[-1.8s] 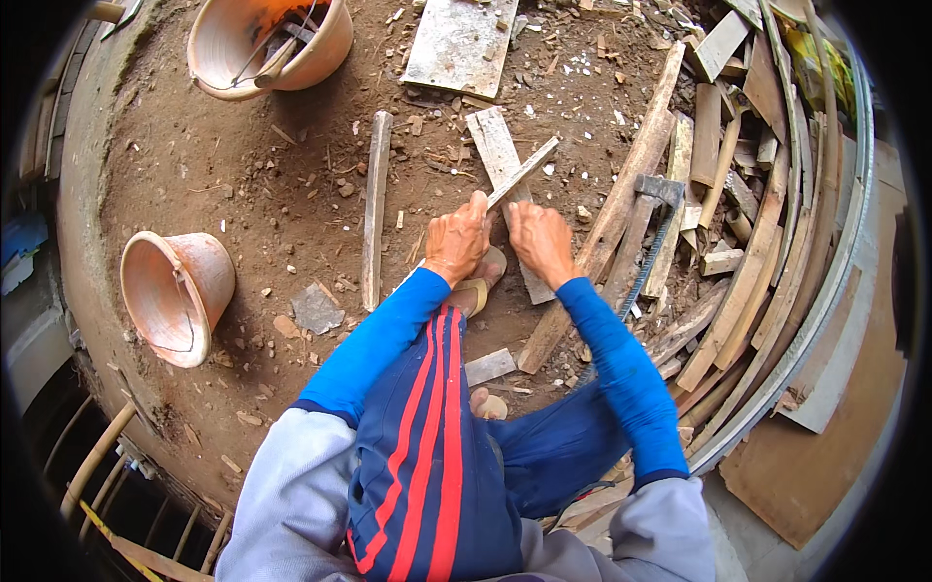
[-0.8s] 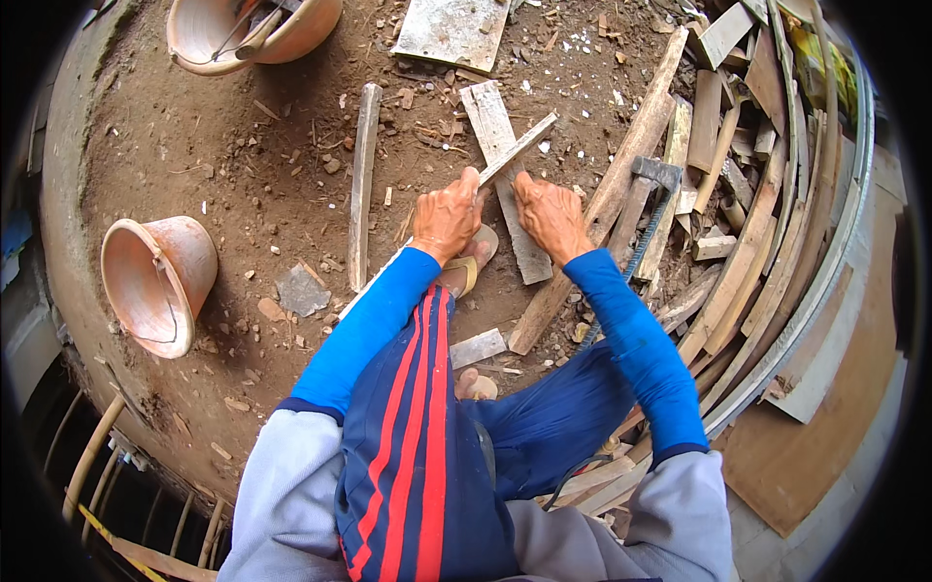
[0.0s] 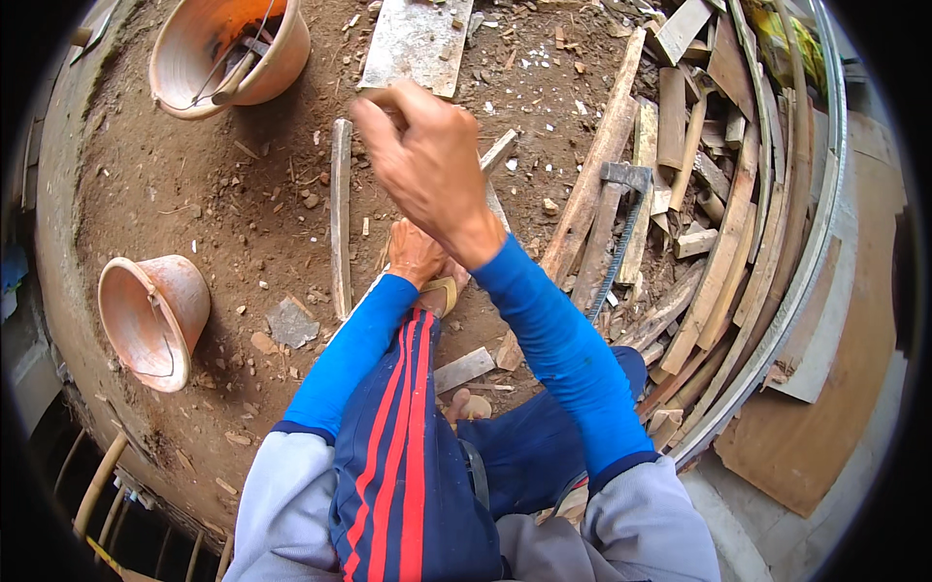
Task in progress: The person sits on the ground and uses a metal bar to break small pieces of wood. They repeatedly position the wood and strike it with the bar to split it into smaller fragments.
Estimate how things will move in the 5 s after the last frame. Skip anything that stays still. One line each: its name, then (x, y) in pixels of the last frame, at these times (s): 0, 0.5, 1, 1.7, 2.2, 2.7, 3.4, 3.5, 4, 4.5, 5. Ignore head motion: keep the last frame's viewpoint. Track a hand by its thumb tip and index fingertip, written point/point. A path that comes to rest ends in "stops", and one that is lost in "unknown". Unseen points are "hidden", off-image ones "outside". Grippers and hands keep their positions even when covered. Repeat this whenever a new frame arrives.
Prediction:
thin whitish wooden slat: (495, 153) (461, 200) (464, 204) (453, 192) (453, 188) (457, 187) (469, 184) (457, 174) (393, 242) (464, 184) (469, 179)
hatchet with wooden handle: (606, 218) (606, 218) (606, 218) (606, 218) (603, 210) (538, 170) (588, 147) (584, 145) (572, 132) stops
left hand: (453, 226)/(445, 212) (461, 215)/(445, 210) (462, 221)/(450, 213) (467, 207)/(435, 201) (471, 198)/(436, 195) (473, 199)/(438, 195) (472, 203)/(462, 176) (460, 193)/(466, 145) (470, 197)/(453, 150) (473, 198)/(453, 184) (474, 195)/(454, 185)
right hand: (359, 105)/(372, 112) (534, 152)/(537, 150) (532, 149)/(540, 155) (609, 246)/(633, 241) (581, 255)/(596, 248) (542, 214)/(555, 202) (576, 168)/(578, 167) (593, 145)/(602, 144) (512, 141)/(532, 152) (515, 143)/(527, 152) (514, 148)/(522, 158)

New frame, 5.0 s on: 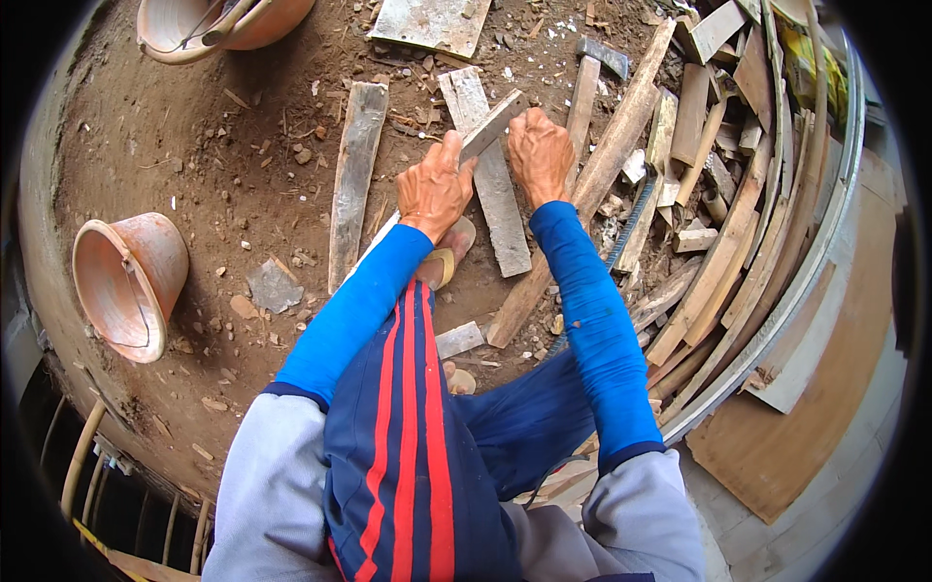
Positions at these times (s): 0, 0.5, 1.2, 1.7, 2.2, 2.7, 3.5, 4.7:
thin whitish wooden slat: (469, 147) (461, 150) (462, 105) (560, 84) (669, 340) (600, 470) hidden hidden
thick grey weathered wooden plank: (352, 182) (352, 182) (352, 182) (352, 182) (352, 182) (375, 194) (418, 185) (475, 195)
flat white-stained wooden board: (489, 172) (489, 172) (489, 172) (489, 172) (489, 172) (489, 172) (489, 172) (530, 186)
left hand: (473, 163)/(452, 152) (468, 167)/(447, 156) (474, 112)/(459, 96) (536, 6)/(523, 9) (348, 160)/(335, 142) (341, 175)/(305, 142) (356, 134)/(373, 133) (392, 141)/(428, 145)
right hand: (518, 117)/(526, 129) (545, 149)/(552, 175) (512, 116)/(501, 124) (541, 184)/(581, 149) (627, 398)/(648, 394) (558, 514)/(576, 514) (498, 216)/(527, 183) (551, 194)/(536, 175)

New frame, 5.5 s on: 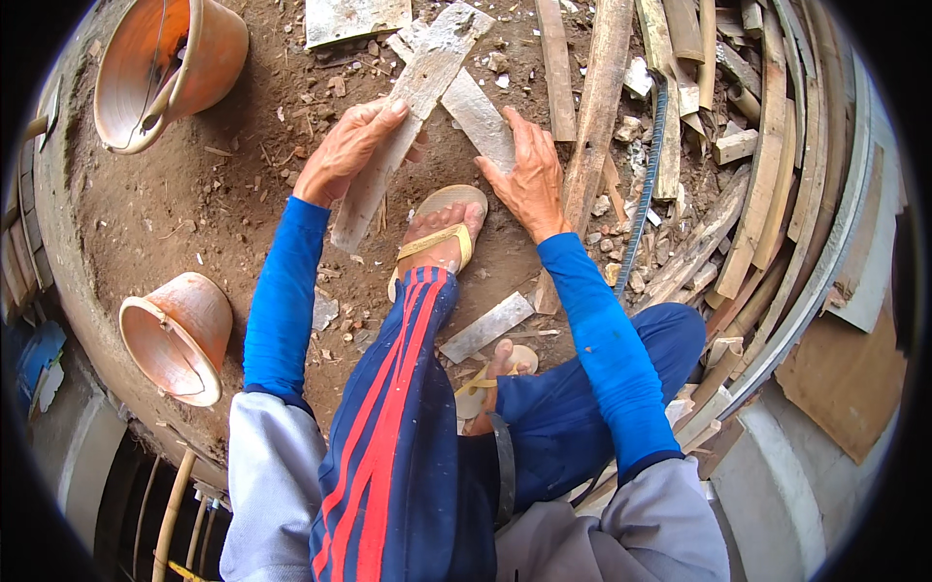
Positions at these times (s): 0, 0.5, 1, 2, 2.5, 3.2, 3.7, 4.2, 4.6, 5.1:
thick grey weathered wooden plank: (403, 119) (421, 88) (419, 87) (411, 98) (413, 98) (407, 101) (407, 104) (410, 102) (392, 117) (419, 99)
hatchet with wooden handle: (555, 58) (555, 58) (555, 58) (605, 20) (642, 27) (562, 60) (559, 54) (556, 83) (578, 73) (571, 69)
left hand: (405, 104)/(420, 122) (423, 89)/(394, 86) (442, 96)/(400, 87) (453, 98)/(405, 94) (455, 100)/(406, 94) (455, 98)/(405, 94) (454, 93)/(404, 93) (457, 94)/(409, 95) (416, 73)/(413, 109) (446, 99)/(417, 102)
right hand: (484, 158)/(509, 111) (639, 185)/(662, 182) (544, 76)/(569, 63) (583, 109)/(596, 96) (584, 127)/(593, 117) (562, 148)/(580, 130) (558, 137)/(571, 120) (561, 157)/(570, 154) (580, 97)/(595, 89) (470, 43)/(488, 58)

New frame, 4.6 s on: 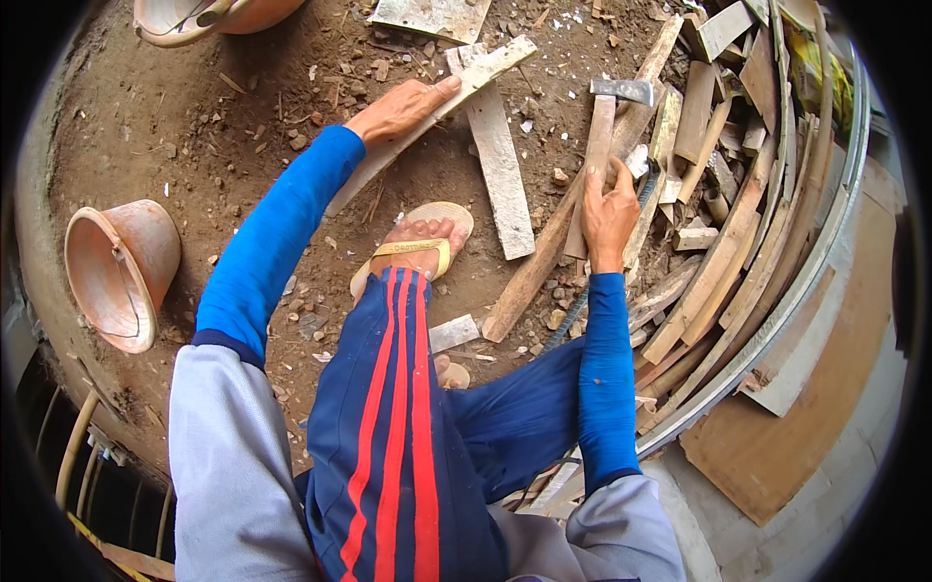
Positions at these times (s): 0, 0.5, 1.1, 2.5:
thick grey weathered wooden plank: (422, 121) (451, 114) (461, 126) (508, 76)
left hand: (458, 89)/(433, 117) (471, 122)/(442, 113) (476, 140)/(447, 127) (453, 129)/(442, 124)
right hand: (587, 164)/(601, 160) (517, 82)/(523, 100) (532, 110)/(528, 131) outside

